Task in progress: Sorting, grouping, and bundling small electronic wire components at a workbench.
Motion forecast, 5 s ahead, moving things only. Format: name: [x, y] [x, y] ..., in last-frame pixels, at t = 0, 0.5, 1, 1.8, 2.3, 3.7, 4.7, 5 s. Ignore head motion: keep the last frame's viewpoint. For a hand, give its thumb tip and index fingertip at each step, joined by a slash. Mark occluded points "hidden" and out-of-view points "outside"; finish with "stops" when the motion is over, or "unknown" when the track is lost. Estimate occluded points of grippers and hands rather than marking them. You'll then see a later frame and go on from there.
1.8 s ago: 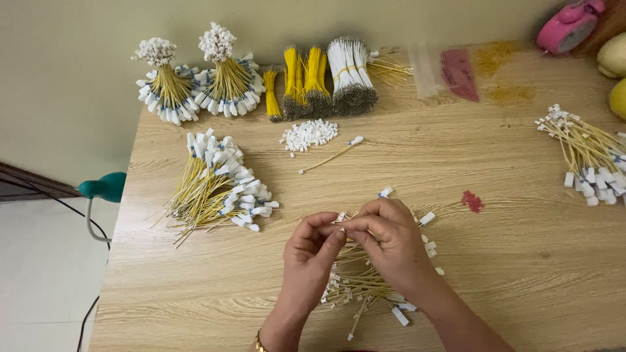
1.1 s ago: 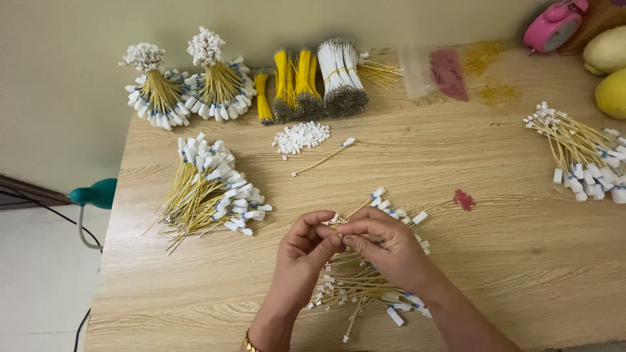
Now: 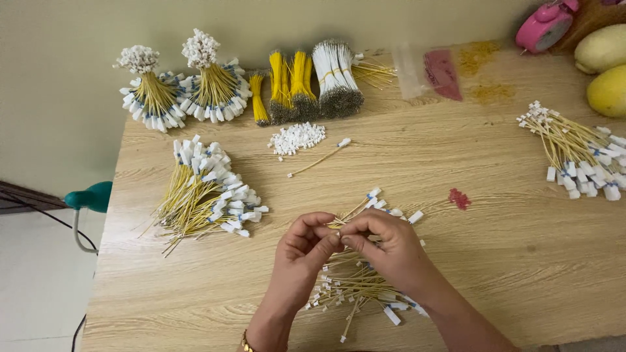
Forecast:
single yellow wire with white connector: [319, 159] [319, 159] [319, 159] [324, 159] [327, 162] [351, 216] [349, 214] hidden
single yellow wire with white connector: [341, 224] [343, 222] [360, 221] hidden hidden hidden hidden hidden
left hand: [333, 239]/[331, 220] [333, 239]/[331, 218] [327, 240]/[326, 221] [302, 174]/[297, 173] [303, 174]/[294, 175] [333, 223]/[332, 206] [338, 220]/[336, 197] [318, 215]/[317, 198]
right hand: [346, 238]/[345, 231] [350, 241]/[345, 236] [371, 223]/[367, 219] [463, 211]/[467, 205] [457, 210]/[462, 208] [343, 226]/[341, 217] [345, 219]/[339, 215] [338, 242]/[338, 195]

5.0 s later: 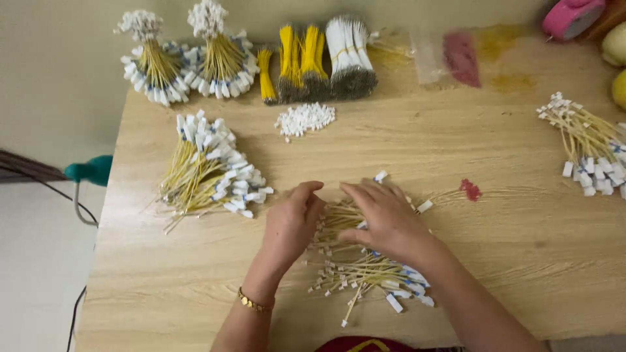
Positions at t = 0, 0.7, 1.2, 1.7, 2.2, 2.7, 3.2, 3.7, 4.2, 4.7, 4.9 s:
bunch of yellow wires with white connectors: [367, 256] [373, 198] [419, 137] [393, 143] [393, 144] [376, 173] [397, 130] [376, 159] [366, 172] [351, 190] [309, 210]
left hand: [318, 203]/[318, 185] [367, 315]/[358, 263] [343, 266]/[345, 230] [356, 258]/[352, 216] [451, 97]/[432, 24] [462, 123]/[446, 83] [386, 149]/[381, 101] [406, 180]/[400, 136] [384, 157]/[394, 167] [366, 160]/[373, 174] [312, 176]/[325, 190]
right hand: [338, 232]/[340, 184] [358, 197]/[369, 186] [402, 133]/[401, 134] [379, 137]/[393, 112] [377, 139]/[379, 142] [368, 133]/[382, 113] [387, 120]/[379, 104] [358, 149]/[374, 111] [344, 166]/[380, 113] [431, 112]/[405, 88] [471, 174]/[495, 145]

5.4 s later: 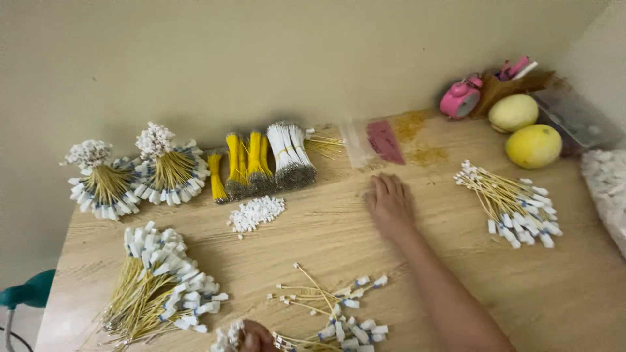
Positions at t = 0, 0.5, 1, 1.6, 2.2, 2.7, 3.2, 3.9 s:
bunch of yellow wires with white connectors: [240, 340] outside outside outside outside [284, 341] outside outside
left hand: [254, 333]/[263, 337] outside outside outside outside [308, 311]/[310, 304] [281, 320]/[303, 321] outside
right hand: [367, 194]/[378, 175] [374, 169]/[374, 168] [309, 322]/[319, 279] [334, 248]/[339, 245] [359, 230]/[351, 224] [298, 314]/[279, 274] [305, 302]/[292, 254] outside/[295, 322]

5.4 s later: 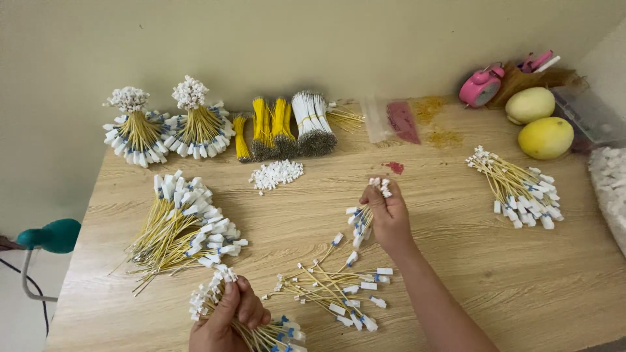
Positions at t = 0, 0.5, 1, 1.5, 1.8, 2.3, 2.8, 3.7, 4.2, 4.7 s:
bunch of yellow wires with white connectors: [246, 318] [248, 314] [251, 314] [247, 271] [309, 251] [287, 258] [300, 259] [184, 305] [204, 307] [209, 305]
left hand: [228, 281]/[246, 285] [237, 281]/[251, 285] [240, 284]/[257, 287] [260, 246]/[273, 248] [324, 241]/[331, 235] [296, 236]/[307, 241] [311, 252]/[317, 228] [152, 273]/[168, 267] [186, 272]/[199, 267] [192, 272]/[203, 267]
right hand: [373, 190]/[369, 182] [376, 190]/[368, 182] [376, 195]/[370, 193] [356, 203]/[349, 204] [330, 244]/[323, 232] [322, 236]/[319, 228] [307, 235]/[289, 224] [320, 322]/[316, 251] [320, 302]/[323, 257] [331, 258]/[338, 253]

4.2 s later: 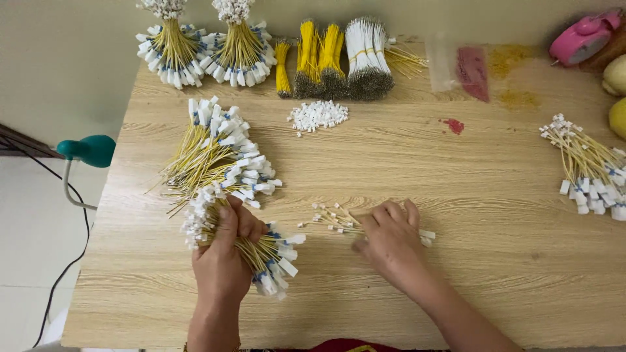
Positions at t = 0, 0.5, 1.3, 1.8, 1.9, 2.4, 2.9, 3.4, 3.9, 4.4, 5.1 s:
bunch of yellow wires with white connectors: [241, 242] [245, 241] [260, 244] [261, 244] [262, 246] [262, 246] [263, 246] [276, 245] [341, 214] [334, 215] [369, 207]
left hand: [224, 205]/[238, 203] [230, 206]/[241, 203] [242, 206]/[255, 203] [243, 205]/[256, 203] [244, 207]/[258, 204] [245, 206]/[259, 204] [248, 211]/[261, 208] [270, 207]/[286, 208] [362, 178]/[357, 205] [342, 176]/[358, 186] [375, 219]/[386, 178]
right hand: [351, 257]/[359, 213] [370, 215]/[377, 211] [405, 180]/[395, 177] [408, 172]/[402, 168] [391, 176]/[392, 172] [423, 161]/[411, 159] [399, 169]/[394, 167] [406, 157]/[394, 157] [373, 195]/[364, 185] [369, 182]/[365, 176] [382, 190]/[369, 172]

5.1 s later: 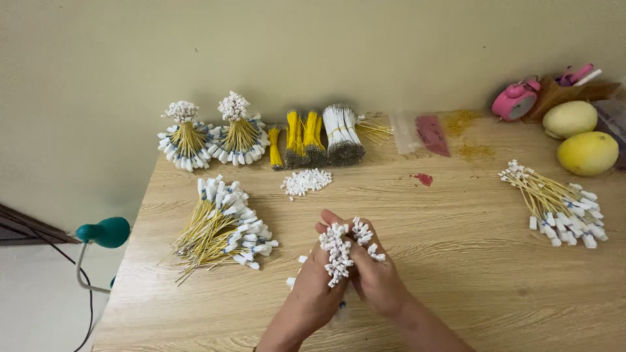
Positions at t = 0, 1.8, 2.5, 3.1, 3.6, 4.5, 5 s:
bunch of yellow wires with white connectors: [340, 254] hidden [325, 295] [319, 307] [315, 306] hidden hidden
second bunch of yellow wires with white connectors: [555, 203] [565, 192] [473, 234] [470, 236] [473, 234] [461, 229] [525, 217]
right hand: [350, 238]/[337, 224] [515, 194]/[551, 157] [447, 244]/[456, 216] [462, 250]/[464, 229] [486, 216]/[491, 219] [480, 228]/[489, 215] [556, 184]/[544, 172]

